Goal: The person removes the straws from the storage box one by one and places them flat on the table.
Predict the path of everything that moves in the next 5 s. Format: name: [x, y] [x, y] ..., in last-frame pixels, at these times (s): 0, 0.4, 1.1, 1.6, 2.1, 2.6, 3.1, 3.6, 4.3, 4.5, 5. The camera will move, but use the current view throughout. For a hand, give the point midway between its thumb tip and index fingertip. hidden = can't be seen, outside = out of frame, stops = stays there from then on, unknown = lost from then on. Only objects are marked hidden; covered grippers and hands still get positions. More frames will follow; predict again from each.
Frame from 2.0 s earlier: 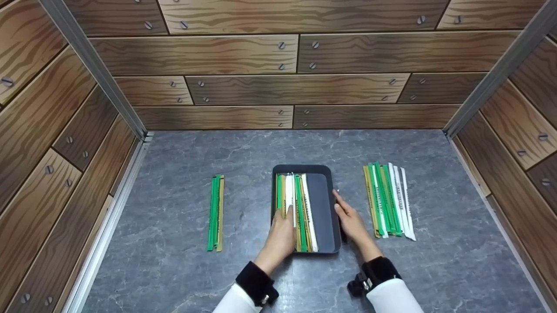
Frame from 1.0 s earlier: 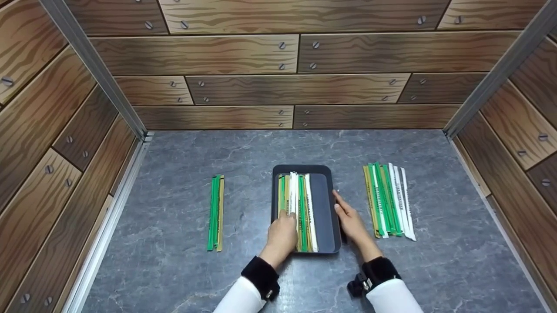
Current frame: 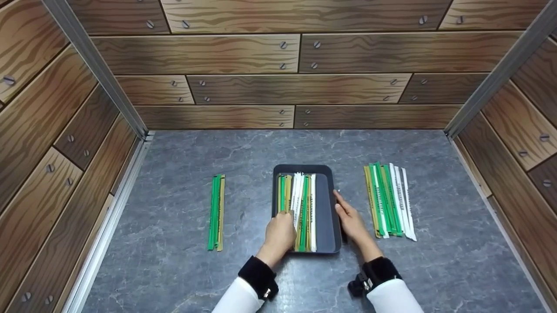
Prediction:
white paper-wrapped straw: [286, 203] [289, 191] [234, 200] [226, 205] [225, 208] stops
tan paper-wrapped straw: hidden hidden [287, 211] [287, 211] [287, 211] [287, 211] [287, 211] [288, 206] [290, 205] [291, 205] [286, 200]
left hand: [298, 224] [293, 208] [242, 214] [235, 218] [235, 216] [277, 218] [299, 220] [297, 217] [298, 222] [298, 222] [288, 217]

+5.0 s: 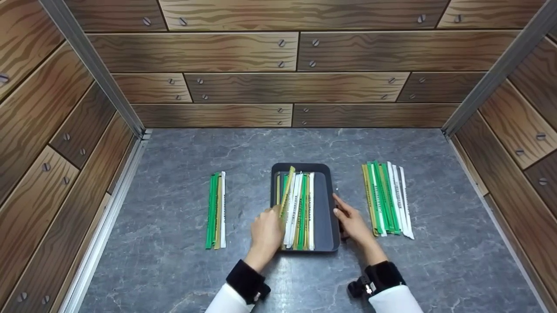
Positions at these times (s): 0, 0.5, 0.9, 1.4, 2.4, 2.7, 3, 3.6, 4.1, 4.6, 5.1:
tan paper-wrapped straw: [285, 198] [242, 194] [202, 207] [206, 212] stops
tan paper-wrapped straw: [278, 200] [278, 200] [278, 200] [278, 200] [278, 200] [278, 200] [278, 200] [287, 204] [290, 206] [291, 205] [284, 190]
left hand: [286, 215] [249, 211] [212, 218] [213, 219] [276, 215] [299, 220] [302, 221] [300, 218] [297, 221] [296, 222] [288, 208]

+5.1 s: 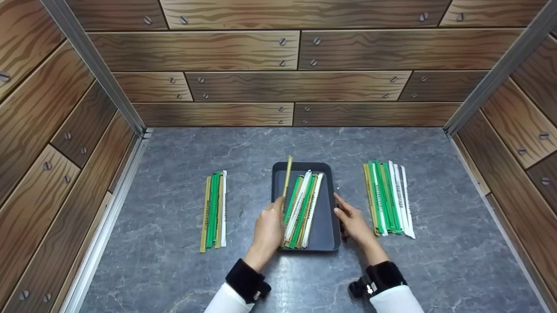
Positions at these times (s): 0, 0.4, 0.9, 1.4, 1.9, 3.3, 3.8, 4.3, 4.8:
tan paper-wrapped straw: [285, 190] [249, 188] [205, 198] [196, 211] [201, 211] stops
white paper-wrapped straw: [297, 207] [297, 207] [297, 207] [297, 207] [297, 207] [297, 207] [297, 207] [296, 203] [291, 193]
left hand: [289, 207] [256, 210] [212, 217] [205, 226] [207, 221] [301, 224] [297, 224] [298, 223] [293, 215]

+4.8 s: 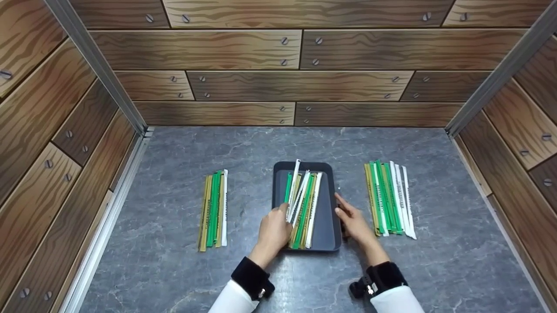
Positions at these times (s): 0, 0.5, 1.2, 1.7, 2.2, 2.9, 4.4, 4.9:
white paper-wrapped straw: [292, 193] [273, 183] [209, 195] [192, 205] [184, 213] [198, 208] stops
left hand: [294, 215] [275, 212] [219, 218] [202, 224] [193, 229] [208, 222] [300, 216] [297, 219]

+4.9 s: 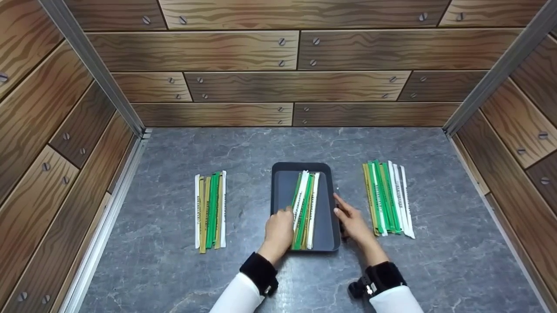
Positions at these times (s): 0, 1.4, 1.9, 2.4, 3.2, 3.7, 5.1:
green paper-wrapped straw: [294, 204] [214, 199] [200, 210] [202, 212] stops
left hand: [296, 220] [226, 216] [212, 221] [211, 219] [238, 213] [293, 215] [299, 219]

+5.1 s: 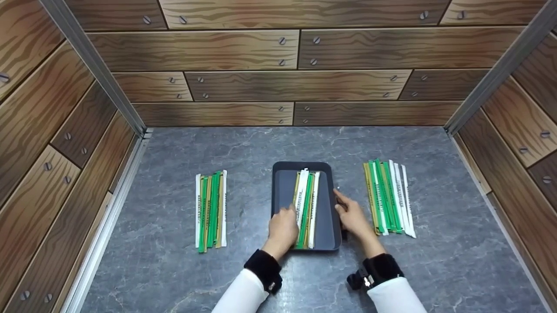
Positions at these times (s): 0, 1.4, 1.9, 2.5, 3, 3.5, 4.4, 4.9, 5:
tan paper-wrapped straw: [294, 203] [295, 194] [279, 190] [228, 197] [209, 209] [212, 213] stops
left hand: [300, 219] [298, 212] [284, 208] [237, 211] [221, 218] [271, 212] [301, 222] stops

